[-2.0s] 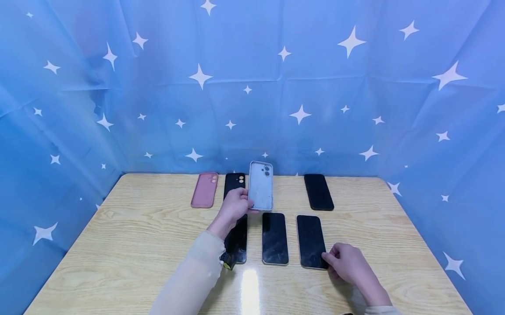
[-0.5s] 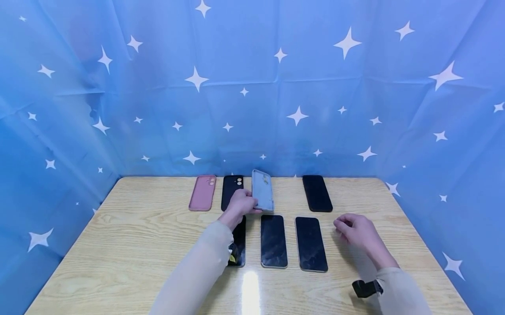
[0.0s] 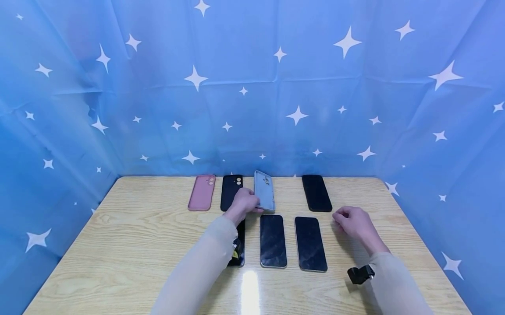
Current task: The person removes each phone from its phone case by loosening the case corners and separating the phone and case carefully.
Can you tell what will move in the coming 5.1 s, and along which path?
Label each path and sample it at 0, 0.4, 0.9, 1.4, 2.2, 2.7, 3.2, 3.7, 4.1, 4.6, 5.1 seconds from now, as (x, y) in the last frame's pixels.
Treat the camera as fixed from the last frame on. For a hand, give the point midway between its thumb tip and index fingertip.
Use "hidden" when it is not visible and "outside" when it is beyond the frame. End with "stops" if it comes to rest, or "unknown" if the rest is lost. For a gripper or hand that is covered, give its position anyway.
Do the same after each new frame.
black smartphone: (316, 192) (316, 192) (316, 192) (316, 192) (316, 192) (316, 192) (316, 194) (313, 193) (302, 190) (290, 191) (280, 192)
black phone case: (316, 192) (316, 192) (316, 192) (316, 192) (316, 192) (316, 192) (316, 194) (313, 193) (302, 190) (290, 191) (280, 192)
left hand: (265, 201) (265, 201) (265, 201) (262, 200) (271, 191) (273, 193) (275, 191) (276, 192) (278, 192) (280, 192) (279, 200)
right hand: (342, 217) (342, 215) (342, 213) (340, 210) (343, 204) (341, 202) (337, 203) (337, 201) (322, 200) (311, 202) (301, 204)

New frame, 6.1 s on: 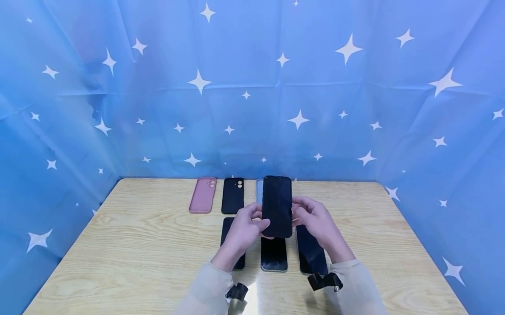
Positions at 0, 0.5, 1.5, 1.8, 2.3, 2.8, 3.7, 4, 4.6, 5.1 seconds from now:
black smartphone: (277, 207) (281, 211) (282, 215) (282, 215) (283, 213) (276, 207) (268, 197) stops
black phone case: (277, 207) (281, 211) (282, 215) (282, 215) (283, 213) (276, 207) (268, 198) (268, 198) stops
left hand: (276, 215) (278, 222) (280, 227) (280, 226) (280, 223) (275, 215) (267, 207) (267, 208) stops
right hand: (298, 202) (299, 186) (301, 189) (300, 190) (301, 191) (295, 196) (287, 220) stops

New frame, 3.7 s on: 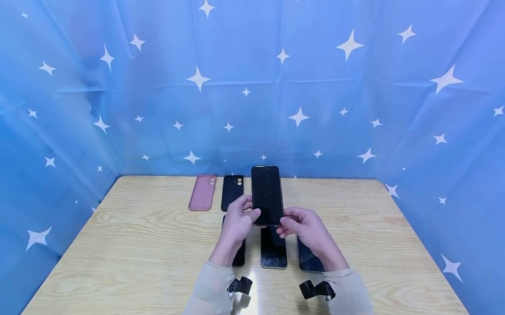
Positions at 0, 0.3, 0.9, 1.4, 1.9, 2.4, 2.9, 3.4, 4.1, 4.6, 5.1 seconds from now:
black smartphone: (267, 195) (268, 196) (270, 198) (271, 196) (268, 196) (268, 198) (271, 199) (271, 200) (272, 201) (275, 202) (283, 203)
right hand: (287, 218) (286, 220) (288, 222) (288, 222) (288, 220) (291, 219) (287, 223) (290, 224) (291, 224) (291, 228) (300, 227)

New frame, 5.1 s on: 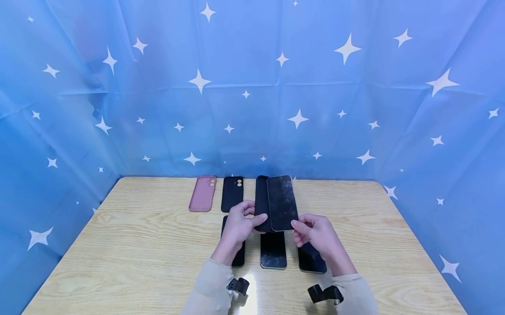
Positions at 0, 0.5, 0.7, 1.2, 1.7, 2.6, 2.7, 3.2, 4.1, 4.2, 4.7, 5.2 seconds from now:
black smartphone: (282, 203) (290, 206) (294, 207) (303, 208) (314, 212) (335, 224) (337, 226) (341, 238) (346, 247) stops
black phone case: (265, 203) (268, 203) (270, 202) (270, 199) (274, 195) (282, 193) stops
left hand: (272, 212) (269, 209) (269, 206) (269, 203) (272, 200) (280, 199) stops
right hand: (299, 227) (309, 226) (313, 227) (321, 229) (332, 231) (354, 246) (355, 248) (362, 259) (366, 270) (366, 271) (370, 272) (375, 249)

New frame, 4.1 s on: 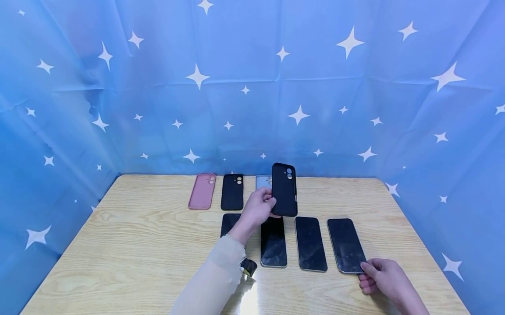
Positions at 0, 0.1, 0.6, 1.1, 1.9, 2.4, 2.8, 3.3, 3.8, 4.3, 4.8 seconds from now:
black phone case: (284, 189) (284, 189) (284, 190) (285, 191) (290, 192) (293, 192) (296, 192) stops
left hand: (283, 196) (283, 196) (282, 196) (284, 196) (290, 196) (295, 196) (298, 195) (302, 194) (300, 195) (297, 193) (296, 184)
right hand: (367, 269) (368, 270) (371, 271) (377, 248) (360, 221) (349, 207) (342, 203) (342, 200) (343, 200) (342, 197) (339, 190)

